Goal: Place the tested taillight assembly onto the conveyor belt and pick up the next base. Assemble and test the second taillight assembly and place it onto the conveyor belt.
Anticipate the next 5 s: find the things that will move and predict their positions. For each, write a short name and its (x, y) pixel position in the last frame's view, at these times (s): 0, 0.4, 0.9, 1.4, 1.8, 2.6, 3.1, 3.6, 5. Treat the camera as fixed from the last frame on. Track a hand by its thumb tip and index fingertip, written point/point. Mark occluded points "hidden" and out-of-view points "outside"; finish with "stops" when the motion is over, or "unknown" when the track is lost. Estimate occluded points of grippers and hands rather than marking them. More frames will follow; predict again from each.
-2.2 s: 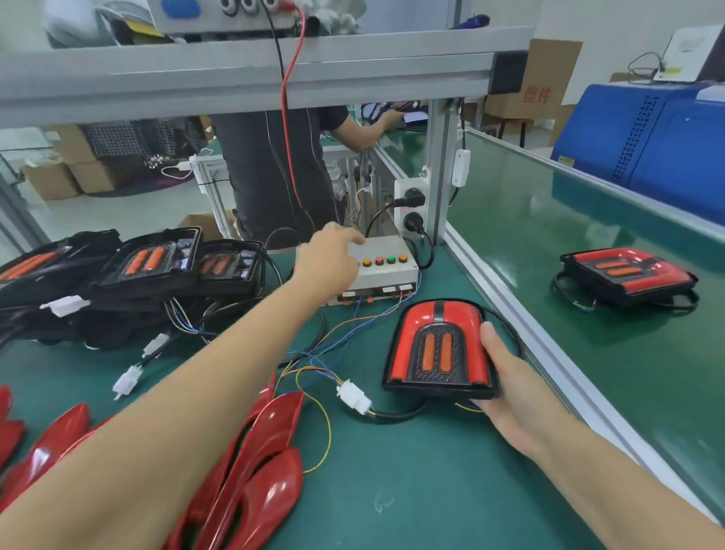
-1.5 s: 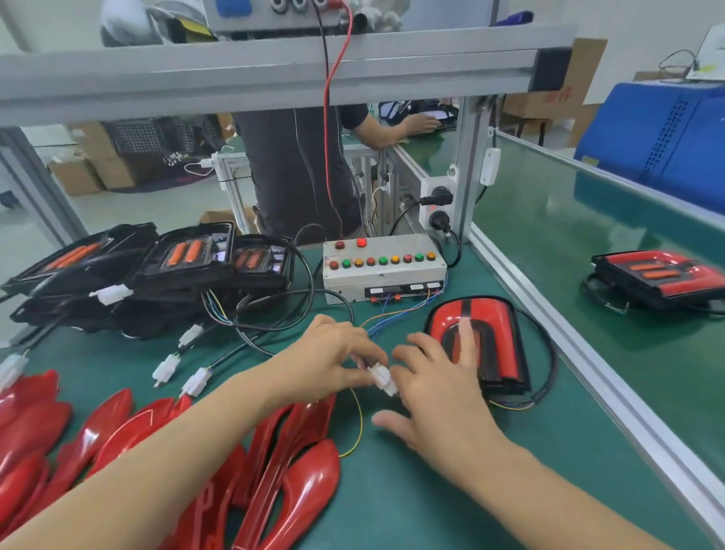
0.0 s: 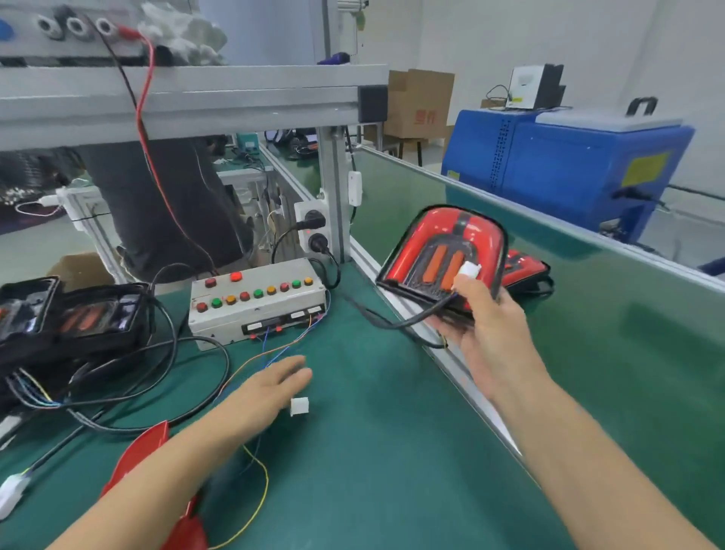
red and black taillight assembly: (444, 259) (581, 283) (591, 292) (452, 284) stops
black taillight base with orange strips: (20, 314) (20, 314) (20, 314) (20, 314) (20, 314) outside (296, 333) (296, 398) (293, 396)
curved red lens cover: (147, 538) (147, 538) (147, 538) (147, 538) (147, 538) (147, 538) (147, 538) (147, 538) (330, 343)
left hand: (312, 367)/(321, 359) (315, 406)/(320, 372) (316, 409)/(323, 373) (186, 329)/(207, 312) outside outside (145, 374)/(147, 341) (146, 428)/(160, 417) (230, 354)/(234, 332)
right hand: (451, 278)/(452, 272) (569, 288)/(570, 300) (569, 292)/(577, 311) (515, 303)/(531, 281) (235, 489)/(188, 467) (88, 452)/(109, 400) (303, 316)/(273, 319) (298, 376)/(284, 390) (327, 370)/(316, 344)

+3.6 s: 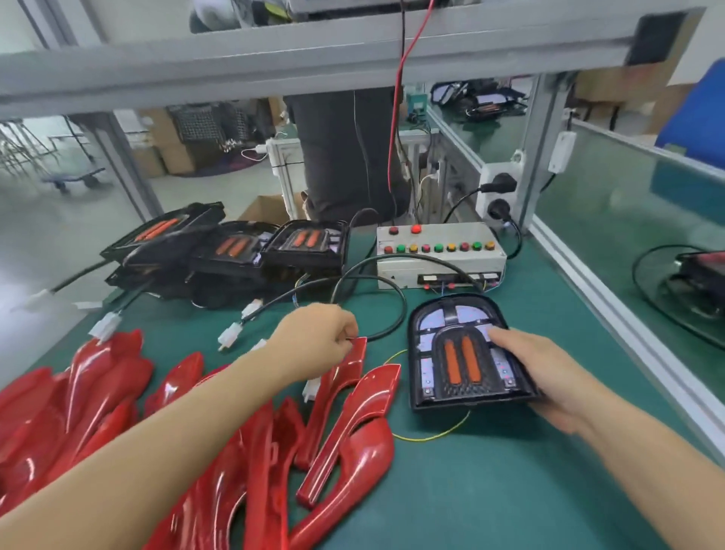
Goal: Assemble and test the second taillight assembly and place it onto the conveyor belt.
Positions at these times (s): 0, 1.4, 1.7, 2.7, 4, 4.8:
black taillight base with orange strips: (464, 354) (451, 352) (450, 353) (453, 371) hidden hidden
curved red lens cover: (351, 425) (521, 311) (488, 327) (476, 330) hidden hidden
left hand: (349, 336)/(356, 331) (410, 297)/(413, 278) (407, 313)/(420, 301) (452, 294)/(451, 298) unknown
right hand: (481, 333)/(463, 342) (526, 334)/(517, 306) (502, 349)/(507, 357) (492, 377)/(495, 348) unknown

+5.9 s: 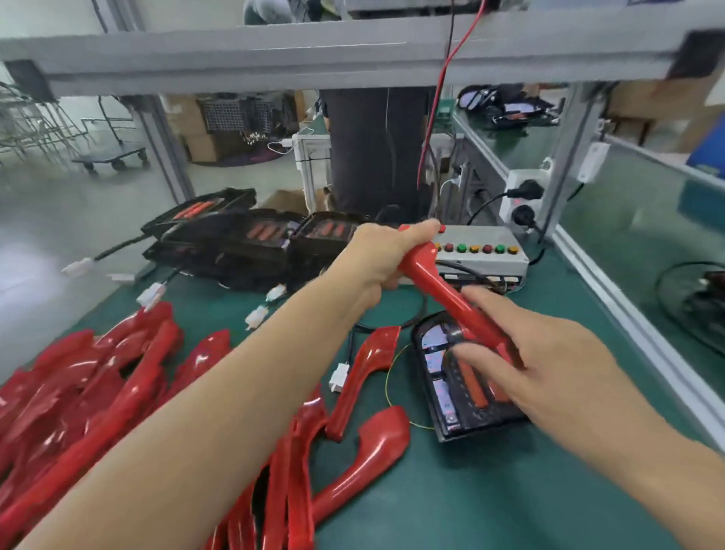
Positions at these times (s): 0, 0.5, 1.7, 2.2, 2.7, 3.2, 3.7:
black taillight base with orange strips: (464, 376) (480, 373) (513, 352) (506, 340) (515, 341) (518, 343) (520, 326)
curved red lens cover: hidden (494, 337) (523, 327) (521, 310) (538, 311) (543, 316) (544, 297)
curved red lens cover: (453, 301) (517, 319) (459, 347) (466, 342) (466, 340) (469, 340) (470, 331)
left hand: (438, 226)/(411, 245) (431, 328)/(424, 331) (440, 296)/(462, 298) (462, 304)/(450, 277) (473, 295)/(462, 271) (466, 296)/(471, 289) (475, 283)/(467, 279)
right hand: (446, 352)/(445, 306) (528, 348)/(505, 337) (495, 410)/(492, 375) (543, 401)/(526, 420) (508, 416)/(481, 391) (501, 425)/(477, 408) (491, 392)/(477, 376)

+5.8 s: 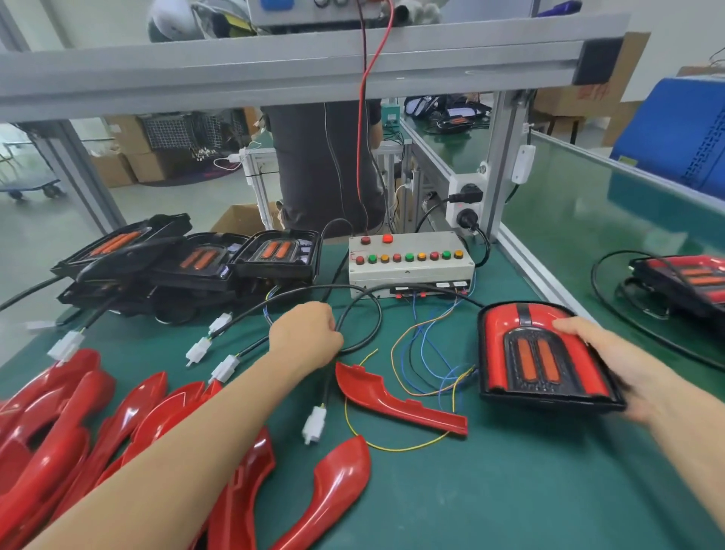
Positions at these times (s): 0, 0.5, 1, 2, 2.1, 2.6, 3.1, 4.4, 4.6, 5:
black taillight base with orange strips: (542, 354) (536, 361) (530, 369) (483, 371) (483, 371) (483, 371) (483, 371) (493, 355) (503, 359) (503, 355)
curved red lens cover: (575, 346) (571, 352) (566, 359) hidden hidden hidden hidden (512, 325) (525, 339) (523, 341)
curved red lens cover: (496, 349) (489, 357) (482, 365) (460, 380) (460, 380) (460, 380) (460, 380) (458, 357) (461, 360) (457, 353)
curved red lens cover: (394, 405) (411, 424) (270, 446) (289, 451) stops
white test connector with coloured wires: hidden (474, 366) (474, 366) (474, 366) (474, 366) (415, 336) (397, 317) (376, 324) (376, 333) (387, 325)
left hand: (331, 331)/(328, 330) (360, 404)/(405, 398) (269, 396)/(302, 424) (364, 241)/(372, 254) (325, 254)/(334, 255) (402, 336)/(413, 343) (388, 326)/(391, 333) (368, 321)/(369, 325) (362, 323)/(363, 328) (369, 281)/(375, 249)

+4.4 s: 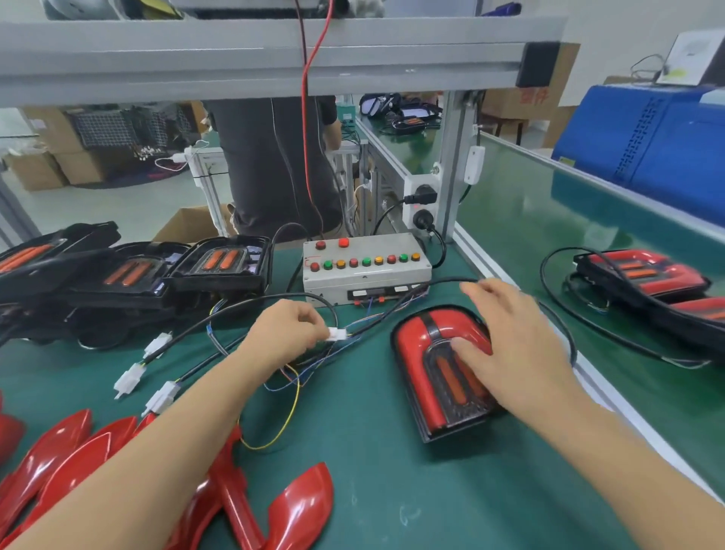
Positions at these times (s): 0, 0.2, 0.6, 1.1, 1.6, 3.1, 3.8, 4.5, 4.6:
black taillight base with orange strips: (451, 369) (462, 369) (464, 369) (465, 370) (481, 368) (513, 332) (528, 333) (542, 346) (539, 343)
curved red lens cover: (470, 329) (484, 341) (482, 346) (483, 348) (491, 345) (518, 332) (523, 331) stops
curved red lens cover: (417, 369) (421, 369) (416, 365) (417, 364) (423, 358) (450, 331) (459, 325) stops
white test connector with coloured wires: (334, 335) (339, 343) (397, 348) stops
left hand: (325, 332)/(326, 337) (319, 335)/(321, 339) (325, 289)/(330, 255) (309, 297)/(306, 262) (310, 289)/(312, 264) (406, 292)/(404, 250) (386, 297)/(407, 253) (401, 288)/(403, 247) (403, 287)/(404, 248)
right hand: (452, 334)/(465, 279) (479, 350)/(479, 345) (481, 352)/(454, 366) (483, 346)/(457, 369) (497, 339)/(460, 363) (525, 341)/(486, 340) (533, 340)/(495, 331) (534, 339)/(491, 335) (532, 339)/(489, 337)

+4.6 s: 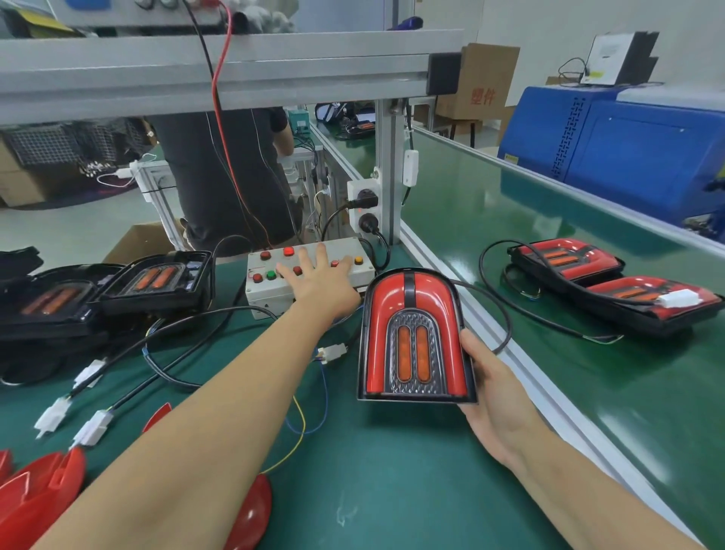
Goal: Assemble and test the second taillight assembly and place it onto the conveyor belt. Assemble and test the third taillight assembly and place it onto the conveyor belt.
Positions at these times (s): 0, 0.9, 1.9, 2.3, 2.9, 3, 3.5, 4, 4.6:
black taillight base with orange strips: (415, 338) (394, 350) (361, 352) (361, 352) (361, 352) (365, 353) (422, 342) (657, 192) (636, 254)
curved red lens cover: (447, 325) (437, 331) (416, 328) (416, 328) (419, 342) (420, 344) (442, 333) (691, 190) (668, 253)
curved red lens cover: (381, 329) (370, 339) (348, 358) (338, 368) (338, 368) (345, 351) (382, 336) (615, 180) (603, 239)
white test connector with coloured wires: (326, 355) (326, 355) (304, 328) (307, 317) (302, 351) (323, 375) (331, 382) stops
left hand: (347, 291)/(346, 252) (323, 284)/(346, 253) (305, 334)/(315, 310) (311, 322)/(319, 311) (303, 368)/(309, 345) (326, 368)/(323, 351) (345, 353)/(343, 334) (337, 368)/(347, 351) (338, 367)/(347, 347)
right hand: (457, 331)/(422, 333) (445, 331)/(414, 342) (299, 337)/(301, 306) (312, 319)/(320, 314) (370, 303)/(383, 313) (399, 299)/(419, 324) (444, 334)/(424, 334) (669, 215)/(669, 197) (634, 254)/(647, 268)

